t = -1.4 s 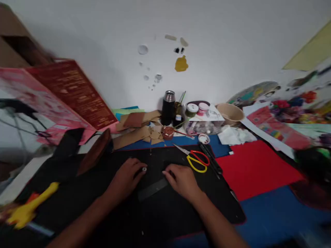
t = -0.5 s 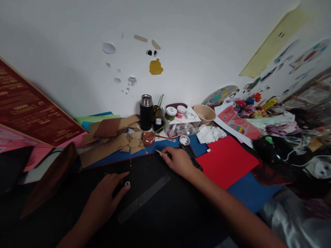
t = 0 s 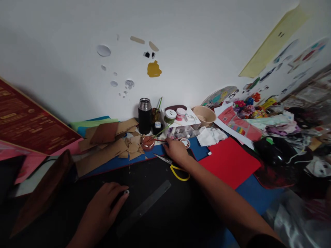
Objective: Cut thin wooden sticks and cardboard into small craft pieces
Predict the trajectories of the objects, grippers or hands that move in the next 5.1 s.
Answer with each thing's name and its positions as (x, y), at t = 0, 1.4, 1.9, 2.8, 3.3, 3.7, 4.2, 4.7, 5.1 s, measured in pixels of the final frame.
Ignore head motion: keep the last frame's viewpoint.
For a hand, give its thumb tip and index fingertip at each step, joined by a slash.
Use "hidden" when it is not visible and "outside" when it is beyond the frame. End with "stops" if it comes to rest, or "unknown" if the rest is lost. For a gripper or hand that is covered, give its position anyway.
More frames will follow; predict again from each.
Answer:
thin wooden stick: hidden hidden hidden hidden hidden (163, 143) (178, 151) (165, 174) (117, 179)
left hand: (127, 195)/(128, 189) (127, 195)/(128, 190) (126, 194)/(128, 190) (125, 194)/(128, 192) (125, 195)/(128, 193) (125, 194)/(127, 192) (125, 194)/(127, 191) (120, 190)/(123, 183) (122, 179)/(127, 177)
right hand: (165, 145)/(166, 142) (165, 140)/(164, 139) (167, 141)/(167, 140) (167, 142)/(166, 141) (169, 143)/(169, 142) (173, 144)/(172, 141) (195, 158)/(196, 158) (190, 191)/(188, 191) (155, 183)/(153, 181)

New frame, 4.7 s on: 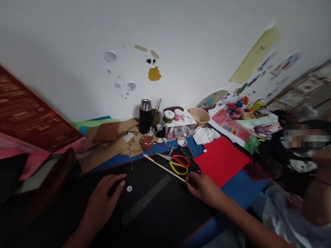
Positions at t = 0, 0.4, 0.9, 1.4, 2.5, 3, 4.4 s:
thin wooden stick: (165, 169) (122, 172) (109, 168) (118, 168) (117, 169) (121, 167) (111, 168)
left hand: (125, 182)/(127, 177) (129, 171)/(132, 170) (114, 165)/(119, 164) (113, 167)/(117, 166) (111, 168)/(117, 166) (110, 169)/(116, 165) (108, 167)/(111, 165)
right hand: (188, 183)/(186, 183) (156, 176)/(154, 175) (144, 161)/(144, 166) (148, 160)/(150, 166) (147, 162)/(150, 166) (152, 156)/(151, 162) (146, 163)/(146, 166)

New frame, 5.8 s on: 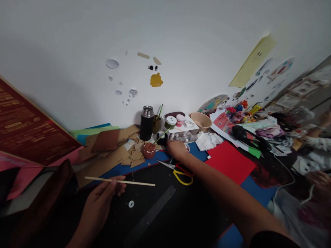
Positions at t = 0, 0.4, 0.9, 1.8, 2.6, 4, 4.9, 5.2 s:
thin wooden stick: (120, 181) (121, 182) (121, 182) (120, 190) (110, 181) (112, 186) (106, 183) (107, 185)
thin wooden stick: hidden hidden (178, 153) (161, 172) (114, 177) (114, 181) (107, 178) (109, 179)
left hand: (119, 180)/(122, 180) (119, 180)/(124, 179) (119, 181)/(123, 179) (113, 180)/(121, 183) (114, 178)/(123, 178) (112, 178)/(116, 181) (110, 176)/(109, 180) (112, 177)/(110, 182)
right hand: (170, 145)/(169, 146) (172, 148)/(172, 147) (190, 155)/(191, 153) (179, 199)/(183, 200) (131, 199)/(138, 198) (131, 196)/(138, 203) (132, 197)/(138, 204) (131, 201)/(132, 203)

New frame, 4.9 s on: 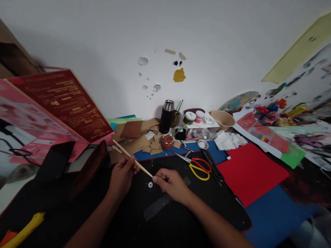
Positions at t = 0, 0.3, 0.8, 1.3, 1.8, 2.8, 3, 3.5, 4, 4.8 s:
small white washer: (151, 185) (151, 185) (151, 185) (151, 185) (151, 185) (151, 185) (151, 185) (151, 185) (151, 185) (138, 155)
thin wooden stick: (132, 161) (133, 163) (133, 164) (133, 163) (133, 164) (138, 162) (137, 162) (136, 160) (157, 141) (155, 145)
thin wooden stick: (133, 158) (134, 159) (151, 161) (208, 166) (196, 151) (184, 143) stops
left hand: (136, 156)/(134, 160) (138, 157)/(135, 162) (132, 156)/(130, 160) (134, 155)/(131, 161) (137, 156)/(132, 163) (138, 156)/(137, 160) (136, 156)/(136, 159) (135, 156)/(135, 158) (154, 195)/(157, 183) (139, 155)/(139, 153)
right hand: (152, 177)/(156, 185) (151, 180)/(152, 183) (173, 183)/(172, 188) (226, 186)/(227, 195) (211, 160)/(213, 164) (185, 152)/(184, 155) (168, 163)/(168, 167) (155, 162)/(155, 167) (175, 147)/(171, 156) (172, 149)/(168, 158)

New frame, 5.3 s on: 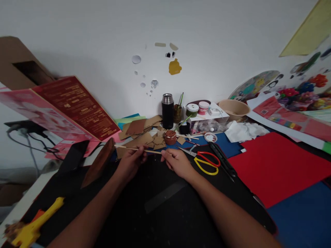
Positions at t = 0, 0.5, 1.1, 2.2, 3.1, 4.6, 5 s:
left hand: (144, 146)/(147, 147) (140, 147)/(140, 146) (144, 149)/(147, 148) (145, 150)/(149, 149) (144, 148)/(149, 150) (146, 149)/(149, 149) (149, 152)/(151, 150)
right hand: (161, 150)/(162, 161) (162, 149)/(162, 154) (162, 150)/(160, 152) (162, 150)/(163, 153) (161, 149)/(163, 158) (160, 154)/(159, 155) (160, 154)/(161, 156)

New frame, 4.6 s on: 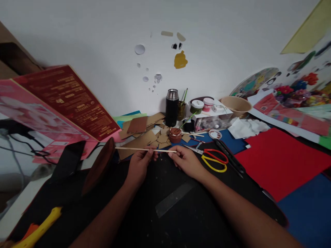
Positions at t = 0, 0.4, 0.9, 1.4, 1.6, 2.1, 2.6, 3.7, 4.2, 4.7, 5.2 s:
thin wooden stick: (146, 149) (144, 152) (143, 154) (144, 154) (144, 154) (147, 151) (152, 153) (160, 151) (161, 152) (158, 148) (156, 144)
scissors with red and yellow handles: (209, 157) (209, 157) (209, 157) (209, 157) (209, 157) (209, 157) (209, 157) (208, 157) (206, 159) (200, 161) (168, 162)
left hand: (154, 149)/(156, 148) (159, 152)/(159, 150) (159, 153)/(160, 151) (160, 152)/(160, 151) (160, 152)/(160, 150) (153, 149)/(157, 145) (146, 144)/(148, 141) (159, 153)/(161, 154) (160, 155)/(162, 156) (161, 149)/(164, 154) (160, 146)/(162, 152)
right hand: (168, 153)/(166, 154) (168, 153)/(168, 155) (167, 153)/(170, 156) (167, 153)/(170, 156) (168, 153)/(169, 156) (175, 143)/(175, 151) (174, 145)/(176, 152) (217, 164)/(215, 156) (212, 163)/(208, 158) (202, 167)/(200, 162) (164, 154)/(163, 156)

